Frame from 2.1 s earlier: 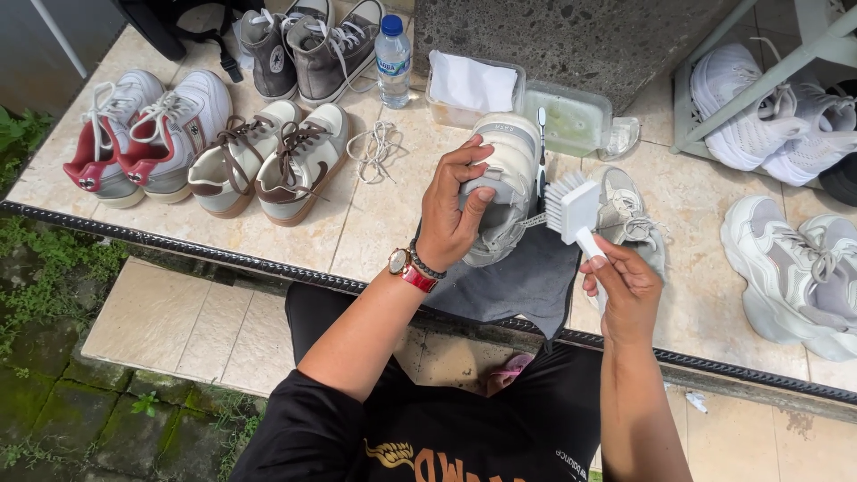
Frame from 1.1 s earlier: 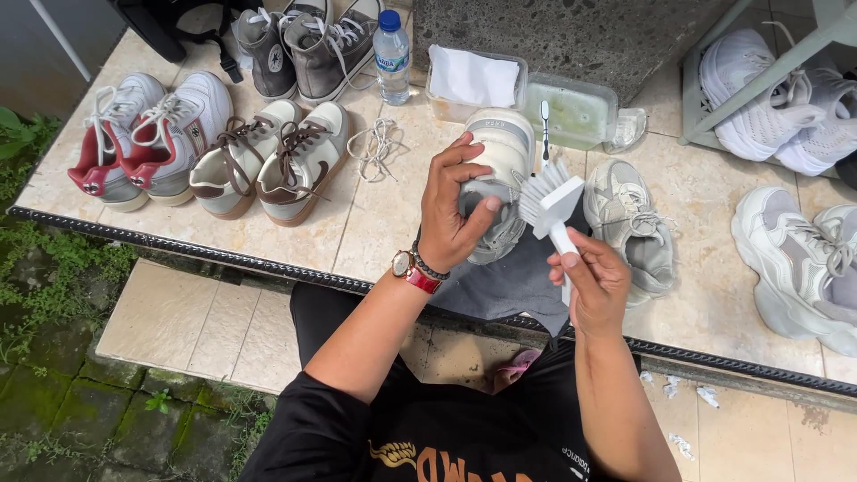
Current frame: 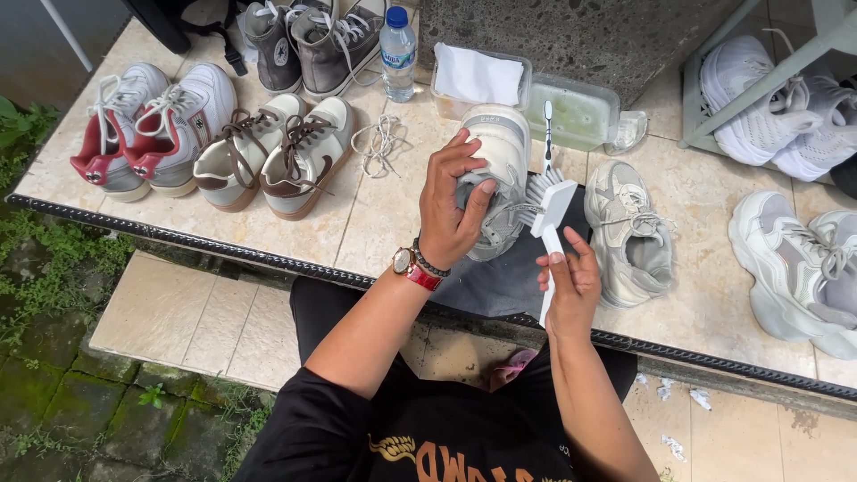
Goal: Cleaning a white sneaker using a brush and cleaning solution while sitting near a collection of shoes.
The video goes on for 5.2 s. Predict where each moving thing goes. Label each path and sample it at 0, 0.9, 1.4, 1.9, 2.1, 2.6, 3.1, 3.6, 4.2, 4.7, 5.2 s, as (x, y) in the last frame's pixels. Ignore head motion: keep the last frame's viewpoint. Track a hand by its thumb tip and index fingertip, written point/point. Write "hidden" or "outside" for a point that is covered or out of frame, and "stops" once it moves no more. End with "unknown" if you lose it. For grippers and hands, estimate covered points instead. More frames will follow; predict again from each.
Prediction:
unlaced white and grey sneaker: (495, 181) (498, 186) (490, 184) (491, 185) (499, 207) (487, 222) stops
white long-handled scrub brush: (552, 238) (585, 230) (578, 253) (600, 236) (579, 248) (560, 256) (535, 240) (541, 235) (532, 235) (554, 251) (552, 254)
left hand: (490, 179)/(482, 165) (476, 181)/(473, 167) (479, 177)/(473, 161) (483, 152)/(475, 138) (504, 132)/(492, 121) (505, 181)/(476, 183) (490, 190)/(494, 193) (490, 192)/(494, 194) (492, 192)/(495, 199) (491, 192)/(490, 199) (485, 190)/(490, 182)
right hand: (554, 255)/(566, 233) (583, 243)/(592, 231) (574, 266)/(587, 251) (605, 256)/(610, 242) (592, 265)/(588, 249) (563, 275)/(565, 249) (538, 255)/(539, 231) (542, 245)/(543, 223) (529, 253)/(537, 227) (552, 265)/(558, 240) (552, 273)/(560, 248)

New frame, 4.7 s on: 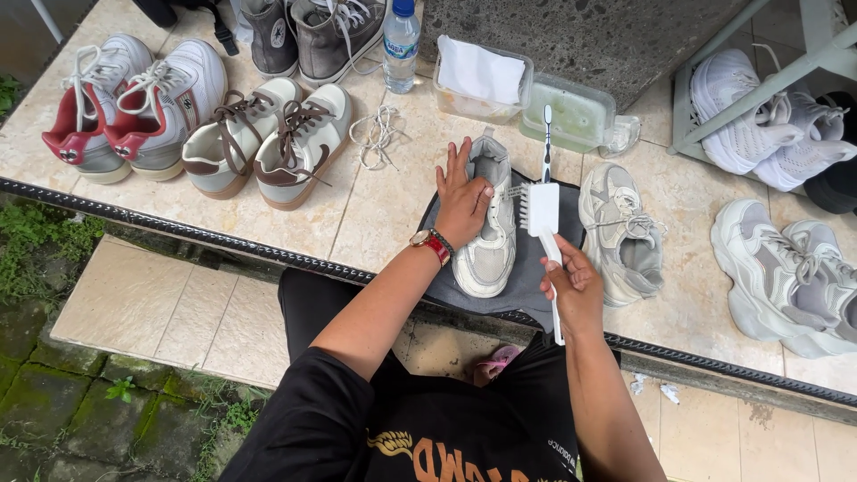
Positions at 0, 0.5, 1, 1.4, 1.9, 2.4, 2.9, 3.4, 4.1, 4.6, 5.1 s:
white long-handled scrub brush: (552, 248) (550, 251) (528, 274) (530, 273) (540, 259) (529, 275) (530, 274) (538, 274) (526, 262) (511, 259) (517, 271)
left hand: (491, 188)/(489, 195) (485, 185)/(490, 178) (473, 201)/(473, 197) (508, 202)/(512, 192) (504, 175)/(503, 189) (495, 174)/(502, 183) (495, 178)/(507, 183) (497, 175)/(508, 178) (486, 177)/(503, 182) (487, 163)/(514, 169) (497, 189)/(508, 186)
right hand: (550, 262)/(556, 237) (549, 270)/(558, 245) (528, 294)/(536, 268) (530, 292)/(538, 268) (549, 277)/(549, 257) (537, 287)/(536, 270) (538, 286)/(536, 269) (547, 284)/(545, 268) (529, 277)/(533, 254) (513, 278)/(518, 253) (520, 295)/(526, 265)

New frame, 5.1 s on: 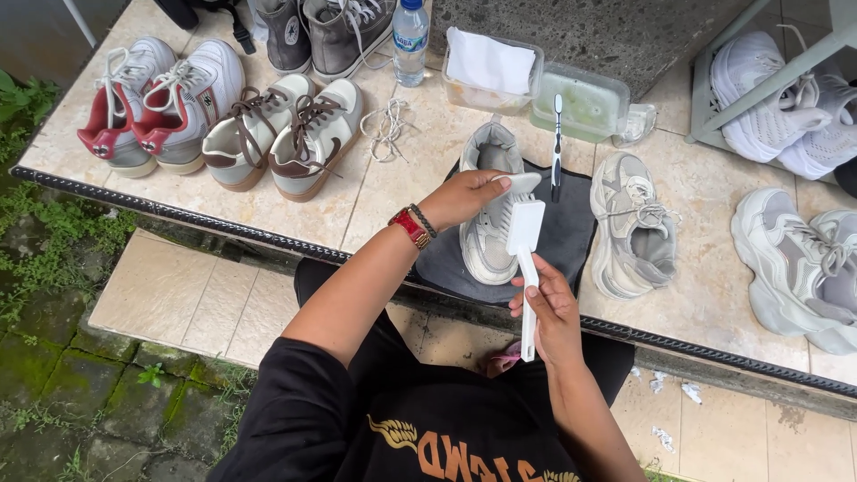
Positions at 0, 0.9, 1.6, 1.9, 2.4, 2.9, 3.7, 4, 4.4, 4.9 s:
white long-handled scrub brush: (526, 262) (526, 245) (544, 258) (520, 251) (542, 247) (550, 246) (523, 226) (563, 248) (546, 251) (545, 255)
left hand: (505, 180)/(518, 177) (498, 161)/(511, 166) (493, 155)/(510, 156) (491, 155)/(511, 156) (497, 165)/(509, 168) (487, 151)/(506, 161) (484, 156)/(499, 163) (485, 149)/(503, 156) (493, 151)/(507, 156) (487, 192)/(488, 179)
right hand: (529, 286)/(535, 257) (529, 268)/(534, 240) (547, 281)/(553, 252) (527, 275)/(531, 246) (544, 274)/(550, 241) (555, 272)/(561, 241) (523, 251)/(532, 220) (559, 271)/(567, 242) (547, 275)/(556, 248) (546, 284)/(555, 254)

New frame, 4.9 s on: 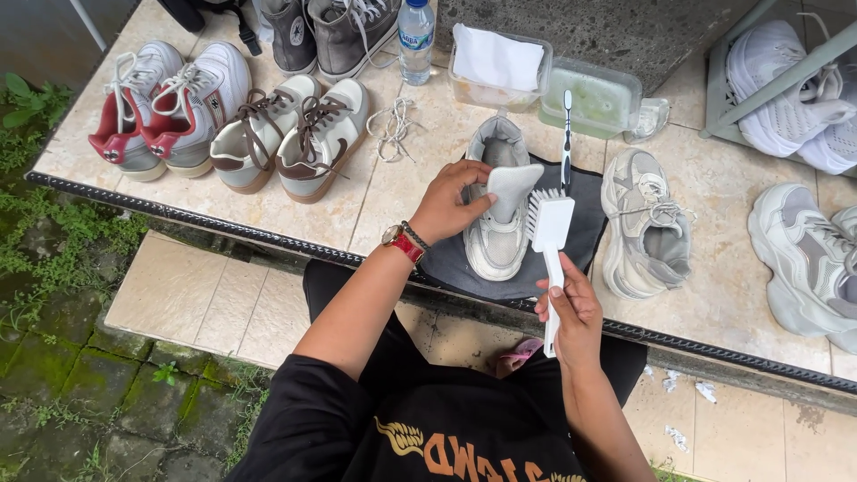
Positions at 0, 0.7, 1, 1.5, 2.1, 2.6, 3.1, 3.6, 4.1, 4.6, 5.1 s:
white long-handled scrub brush: (553, 260) (536, 260) (525, 265) (554, 281) (561, 286) (553, 269) (545, 265) (566, 266) (535, 232) stops
left hand: (493, 196)/(494, 183) (483, 171)/(490, 177) (479, 169)/(485, 172) (507, 200)/(493, 181) (506, 190)/(486, 187) (507, 195)/(479, 154) (499, 188)/(481, 165) (530, 192)/(517, 138) (500, 148)/(500, 162) (493, 147)/(496, 162) (495, 174)/(510, 176)
right hand: (554, 289)/(563, 258) (540, 287)/(546, 256) (533, 292)/(535, 261) (556, 309)/(562, 278) (572, 315)/(570, 281) (560, 293)/(560, 267) (554, 284)/(548, 259) (574, 289)/(574, 263) (542, 250)/(542, 228) (545, 253)/(544, 231) (542, 260)/(546, 232)

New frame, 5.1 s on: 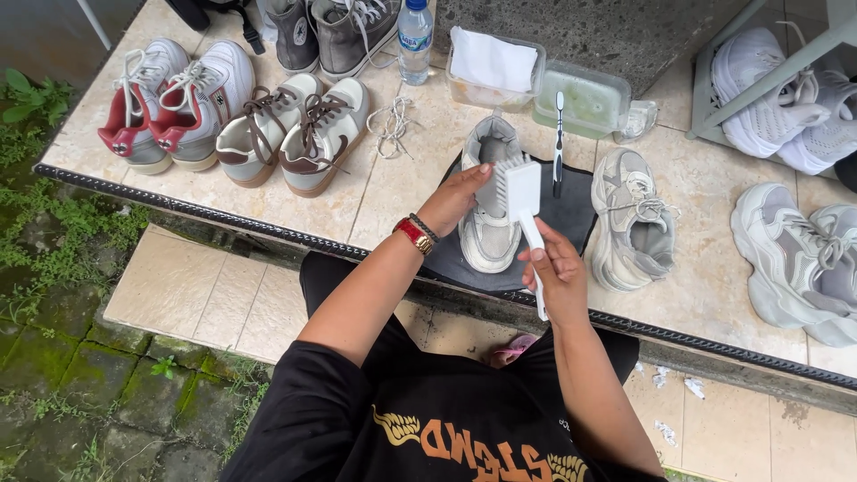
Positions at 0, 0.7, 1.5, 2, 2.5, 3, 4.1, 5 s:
white long-handled scrub brush: (530, 228) (567, 222) (535, 216) (542, 211) (553, 232) (550, 210) (538, 215) (547, 214)
left hand: (490, 167)/(505, 170) (476, 154)/(491, 166) (481, 159)/(499, 168) (479, 157)/(498, 167) (485, 166)/(498, 173) (483, 165)/(502, 180) (481, 160)/(503, 171) (479, 169)/(496, 170)
right hand: (535, 249)/(538, 222) (571, 237)/(575, 215) (542, 231)/(544, 208) (548, 229)/(552, 207) (569, 239)/(550, 242) (553, 218)/(544, 235) (542, 223)/(536, 240) (550, 223)/(542, 238)

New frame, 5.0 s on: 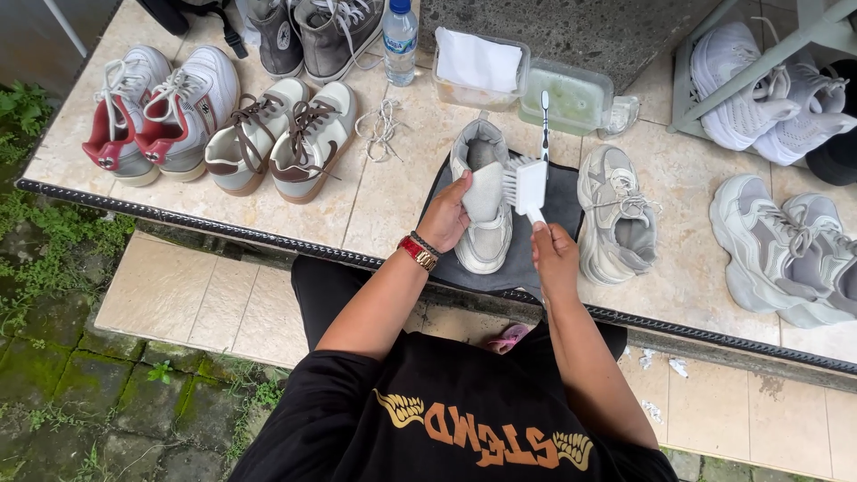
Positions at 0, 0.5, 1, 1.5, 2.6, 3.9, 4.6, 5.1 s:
white long-handled scrub brush: (536, 216) (522, 239) (504, 250) (516, 241) (501, 250) (506, 250) (500, 258) (528, 233)
left hand: (467, 174)/(484, 173) (496, 173)/(507, 166) (484, 162)/(491, 161) (486, 162)/(493, 162) (501, 170)/(513, 169) (493, 161)/(495, 164) (499, 165)/(499, 168) (503, 167)/(504, 170)
right hand: (538, 224)/(531, 240) (529, 249)/(529, 230) (512, 263)/(514, 236) (521, 255)/(526, 223) (503, 265)/(511, 232) (511, 269)/(517, 234) (505, 276)/(509, 241) (530, 251)/(541, 217)

